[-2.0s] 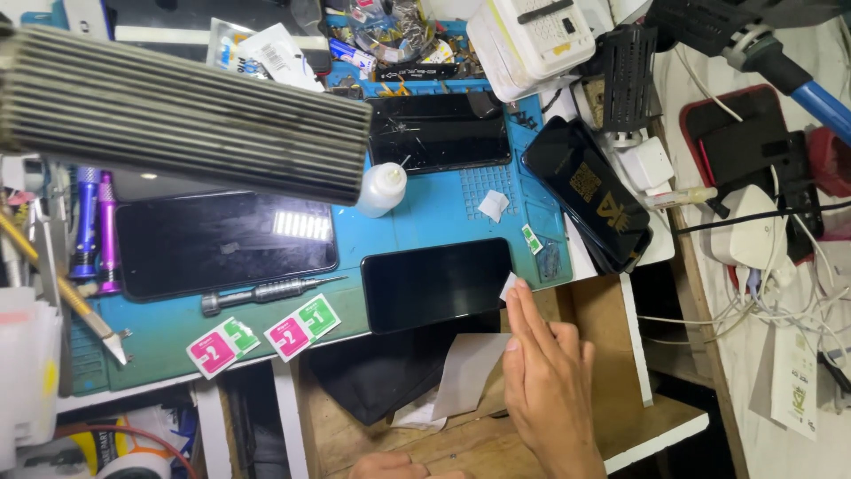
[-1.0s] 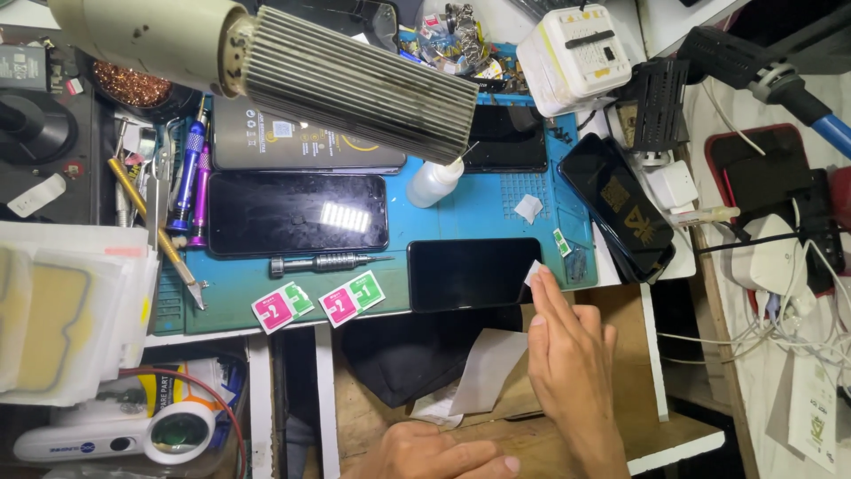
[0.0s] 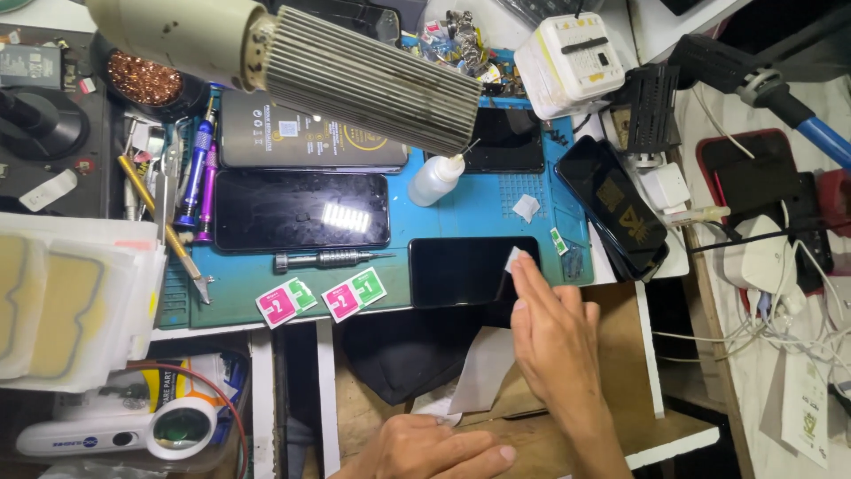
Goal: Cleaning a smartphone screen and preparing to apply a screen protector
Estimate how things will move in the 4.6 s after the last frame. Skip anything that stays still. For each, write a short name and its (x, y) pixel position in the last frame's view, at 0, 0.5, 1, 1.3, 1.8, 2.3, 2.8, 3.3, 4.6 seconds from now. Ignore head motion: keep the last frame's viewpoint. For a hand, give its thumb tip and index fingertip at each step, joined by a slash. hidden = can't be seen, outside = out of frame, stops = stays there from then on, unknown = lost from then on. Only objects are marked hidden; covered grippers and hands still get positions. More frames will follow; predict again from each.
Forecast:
small white wipe: (513, 259) (482, 267) (422, 275) (512, 272) (437, 286) (529, 286) (429, 297) (479, 279) (414, 270)
right hand: (519, 305)/(514, 262) (484, 316)/(480, 270) (427, 325)/(420, 277) (516, 316)/(512, 273) (440, 338)/(433, 288) (530, 335)/(526, 290) (437, 352)/(430, 302) (483, 329)/(477, 283) (422, 321)/(410, 272)

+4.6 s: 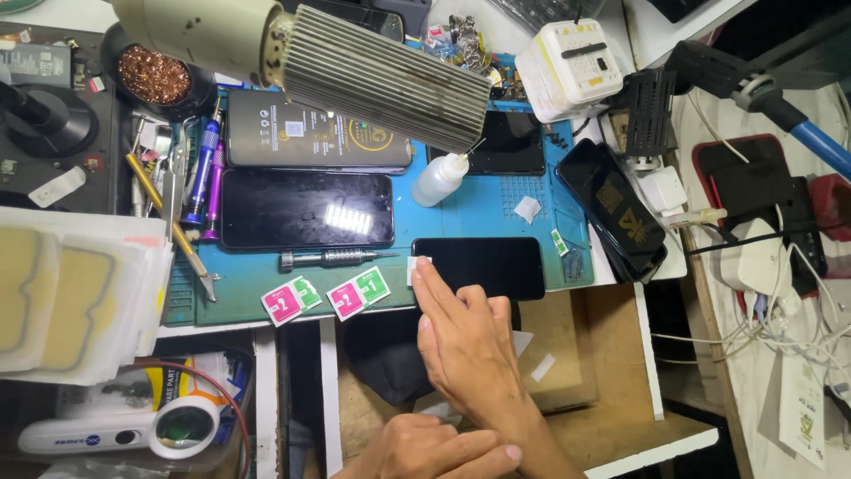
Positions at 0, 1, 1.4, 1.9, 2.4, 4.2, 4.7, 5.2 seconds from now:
small white wipe: (418, 269) (443, 252) (494, 248) (440, 244) (511, 248) (419, 309) (510, 301) (446, 301)
right hand: (425, 320)/(413, 271) (448, 301)/(443, 254) (496, 291)/(494, 250) (448, 291)/(442, 247) (515, 292)/(509, 251) (435, 361)/(424, 310) (514, 352)/(511, 305) (457, 354)/(448, 305)

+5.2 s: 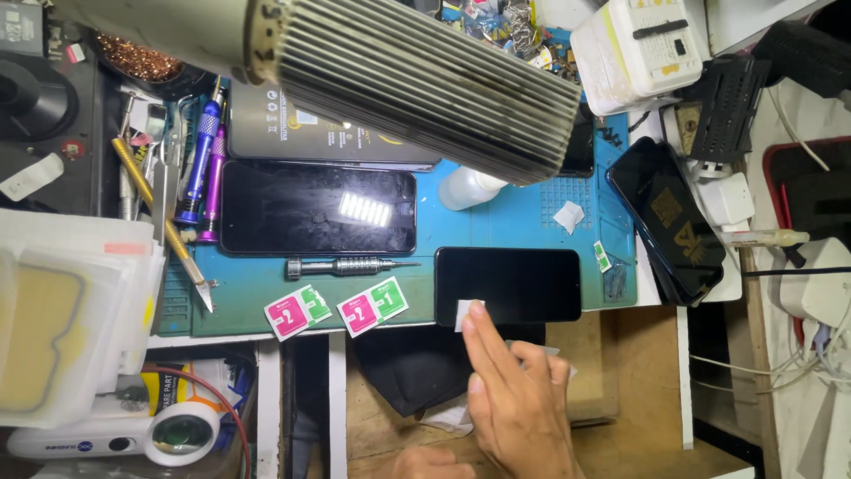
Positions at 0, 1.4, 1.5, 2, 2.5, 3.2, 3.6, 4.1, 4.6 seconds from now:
small white wipe: (468, 314) (481, 232) stops
pink and green wipe sachet: (296, 311) (296, 311) (296, 311) (296, 311) (299, 310) (302, 308) (500, 422) (484, 405) (497, 400)
clear glass screen protector: hidden hidden hidden (315, 234) (341, 208) (329, 208) stops
right hand: (478, 377)/(471, 322) (640, 353)/(637, 319) (641, 358)/(638, 324) (639, 385)/(640, 359) (639, 392)/(632, 361) (609, 387)/(602, 357) (583, 446)/(496, 409) (490, 426)/(468, 403) (521, 411)/(496, 444)

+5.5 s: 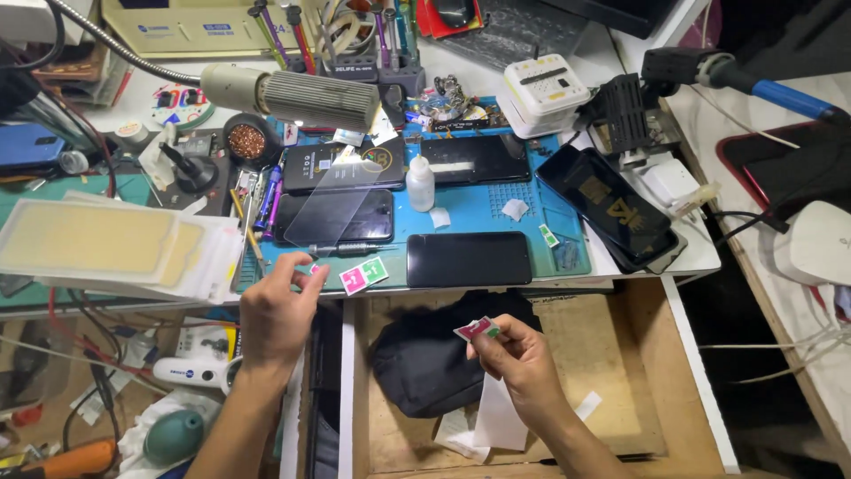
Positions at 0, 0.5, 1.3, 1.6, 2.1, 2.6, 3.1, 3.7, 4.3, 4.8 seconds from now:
pink and green wipe sachet: (476, 329) (468, 344) (580, 250) (568, 257) stops
small white dry wipe: hidden hidden hidden hidden (439, 329) (440, 333) (445, 338) (437, 314) (525, 263) (496, 291)
left hand: (325, 271)/(308, 263) (451, 339)/(453, 342) (460, 361)/(458, 367) (439, 342)/(441, 346) (435, 338)/(438, 329) (437, 336)/(440, 319) (436, 333)/(435, 341) (434, 309)/(432, 316) (522, 244)/(523, 256) (495, 279)/(491, 288)
right hand: (477, 335)/(475, 341) (460, 350)/(469, 366) (568, 246)/(605, 227) (440, 327)/(431, 321) (447, 332)/(449, 338) (447, 329)/(449, 348) (450, 328)/(455, 349) (472, 312)/(471, 288) (547, 288)/(535, 281) (506, 292)/(480, 310)

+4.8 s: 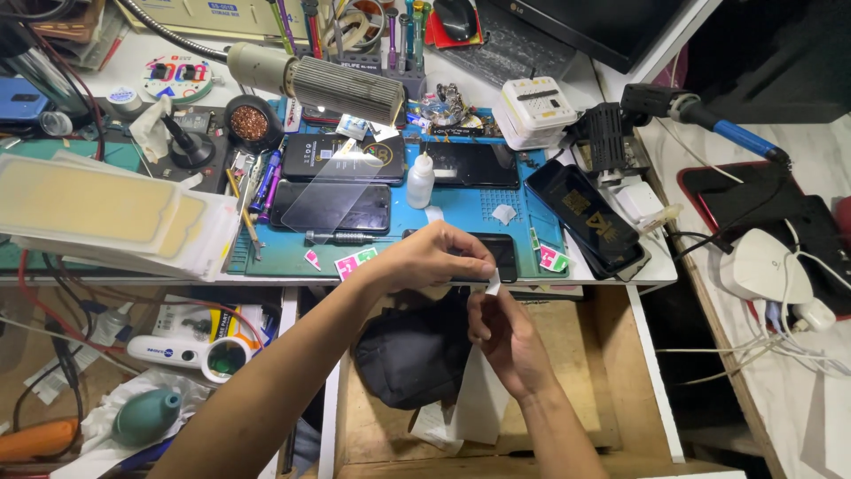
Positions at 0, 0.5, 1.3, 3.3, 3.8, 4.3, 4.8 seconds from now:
small white dry wipe: (492, 282) (486, 287) (477, 268) (446, 268) (449, 272) (484, 270) (510, 272)
left hand: (493, 270)/(488, 279) (486, 274)/(481, 280) (457, 256)/(456, 258) unknown
right hand: (500, 284)/(475, 300) (498, 288)/(491, 300) (488, 288)/(488, 276) (437, 311)/(443, 271) (434, 315)/(444, 275) (468, 311)/(482, 270) (501, 312)/(510, 275)

